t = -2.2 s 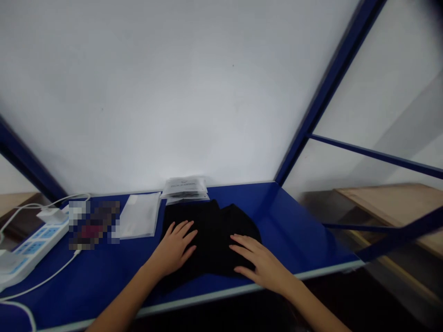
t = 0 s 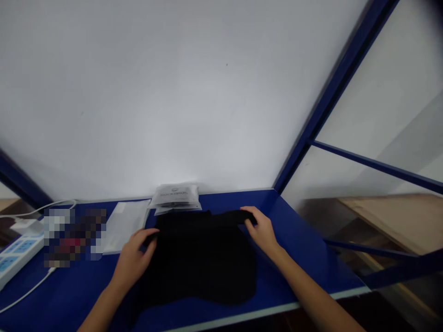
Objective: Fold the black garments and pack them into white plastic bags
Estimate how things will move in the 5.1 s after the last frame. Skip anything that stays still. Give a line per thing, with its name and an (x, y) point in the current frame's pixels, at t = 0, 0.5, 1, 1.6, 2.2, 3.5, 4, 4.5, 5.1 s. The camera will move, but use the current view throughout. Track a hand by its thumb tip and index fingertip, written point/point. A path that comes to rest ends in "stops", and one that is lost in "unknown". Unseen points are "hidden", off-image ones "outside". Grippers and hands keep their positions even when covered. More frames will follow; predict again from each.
black garment: (202, 231) (201, 245) (173, 254) (180, 253) (191, 261) (199, 264) (197, 239) (199, 246) (178, 244)
left hand: (156, 238)/(157, 232) (156, 241)/(149, 228) (139, 260)/(141, 250) (177, 274)/(181, 249) (183, 276)/(197, 259) (190, 273)/(197, 255) (185, 242)/(194, 228) (188, 257)/(198, 247) (162, 230)/(166, 229)
right hand: (248, 217)/(241, 209) (245, 226)/(246, 222) (170, 239)/(172, 225) (209, 233)/(208, 232) (206, 261)/(192, 250) (213, 268)/(208, 258) (206, 240)/(202, 228) (207, 248)/(201, 233) (201, 247)/(178, 238)

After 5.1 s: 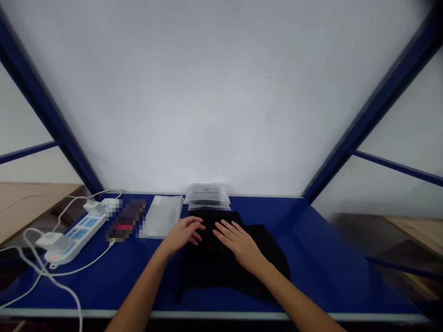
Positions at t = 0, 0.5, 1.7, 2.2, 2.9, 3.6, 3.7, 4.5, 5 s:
black garment: (211, 236) (217, 240) (209, 257) (212, 253) (207, 246) (216, 246) (218, 244) (219, 247) (218, 239)
frosted white plastic bag: (163, 216) (162, 214) (206, 227) (212, 227) (212, 226) (206, 229) (206, 227) (214, 235) (218, 237)
left hand: (199, 221)/(201, 222) (172, 213)/(173, 216) (202, 243)/(207, 243) (200, 248)/(209, 242) (199, 248)/(207, 245) (213, 262)/(217, 252) (216, 262)/(219, 252) (219, 256)/(225, 255) (204, 242)/(211, 238)
right hand: (233, 242)/(213, 231) (234, 254)/(212, 233) (221, 272)/(201, 260) (228, 255)/(213, 242) (213, 242)/(209, 239) (232, 247)/(228, 244) (231, 245)/(229, 245) (242, 256)/(241, 262) (242, 263)/(241, 265)

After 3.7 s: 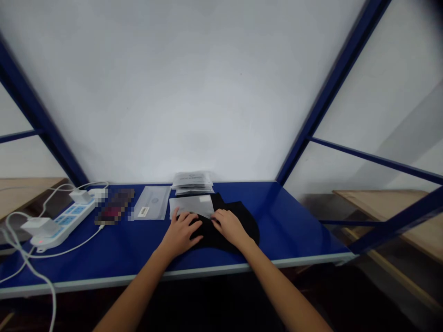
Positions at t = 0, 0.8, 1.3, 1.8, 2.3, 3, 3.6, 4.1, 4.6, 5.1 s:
black garment: (203, 222) (204, 225) (204, 219) (202, 218) (200, 214) (216, 216) (213, 225) (213, 225) (213, 225) hidden
frosted white plastic bag: (192, 207) (199, 213) (203, 214) (201, 213) (199, 212) (220, 214) (215, 219) (215, 218) (214, 225) (222, 206)
left hand: (200, 233)/(203, 225) (203, 228)/(208, 227) (189, 219)/(196, 216) (219, 229)/(221, 228) (224, 219)/(224, 219) (185, 195)/(187, 198) (211, 218)/(212, 207) (212, 218)/(210, 208) (210, 224)/(209, 210) (193, 208)/(192, 199)
right hand: (213, 220)/(212, 220) (223, 227)/(222, 231) (223, 232)/(221, 233) (228, 230)/(223, 227) (225, 219)/(224, 223) (248, 190)/(247, 192) (211, 223)/(211, 207) (210, 227)/(212, 207) (209, 248)/(209, 213) (233, 209)/(229, 207)

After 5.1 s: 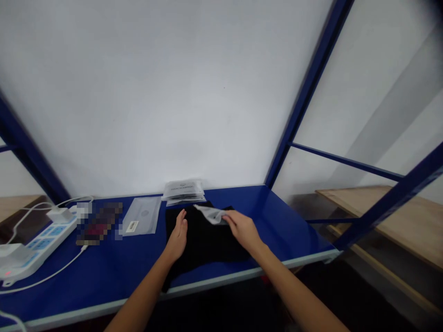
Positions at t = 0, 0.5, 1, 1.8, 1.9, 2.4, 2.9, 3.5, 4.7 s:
frosted white plastic bag: (215, 215) (221, 191) stops
left hand: (185, 219)/(184, 210) (208, 243)/(209, 226) (208, 241)/(209, 226) (167, 275)/(178, 264) (161, 273)/(171, 268) (165, 223)/(165, 221) (195, 233)/(197, 221) (173, 223)/(174, 225) (175, 226)/(177, 227)
right hand: (225, 217)/(221, 215) (217, 194)/(212, 193) (224, 240)/(218, 224) (236, 253)/(233, 250) (238, 248)/(234, 245) (239, 218)/(240, 223) (219, 223)/(217, 219) (230, 214)/(229, 215) (227, 215)/(227, 215)

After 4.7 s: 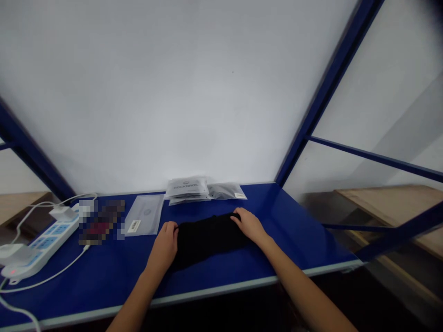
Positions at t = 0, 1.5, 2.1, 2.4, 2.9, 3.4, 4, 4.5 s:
black garment: (208, 238) (213, 225) (210, 228) (217, 235) (206, 233) (201, 231) (203, 237) (203, 233)
left hand: (176, 229)/(179, 229) (193, 231)/(195, 218) (228, 245)/(228, 231) (227, 257)/(231, 249) (192, 233)/(179, 220) (198, 263)/(201, 239) (194, 230)/(187, 215) (194, 228)/(196, 218)
right hand: (232, 216)/(232, 216) (236, 226)/(237, 212) (250, 236)/(250, 236) (243, 220)/(243, 221) (188, 207)/(190, 209) (210, 264)/(203, 239) (207, 224)/(209, 224) (206, 225)/(203, 217)

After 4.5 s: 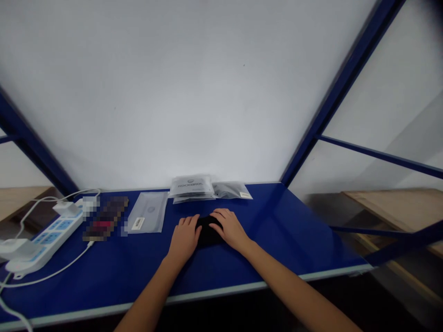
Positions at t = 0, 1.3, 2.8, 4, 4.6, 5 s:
black garment: (208, 231) (226, 246) (215, 231) (197, 236) (203, 240) (205, 227)
frosted white plastic bag: (147, 211) (141, 221) (205, 217) (197, 219) (193, 224) (199, 220)
left hand: (200, 226)/(201, 217) (155, 226)/(156, 228) (205, 229)/(212, 226) (177, 232)/(179, 230) (203, 252)/(207, 246) (205, 235)/(210, 238)
right hand: (212, 223)/(209, 216) (230, 259)/(218, 240) (224, 235)/(211, 226) (191, 244)/(189, 227) (219, 237)/(216, 238) (220, 239)/(219, 242)

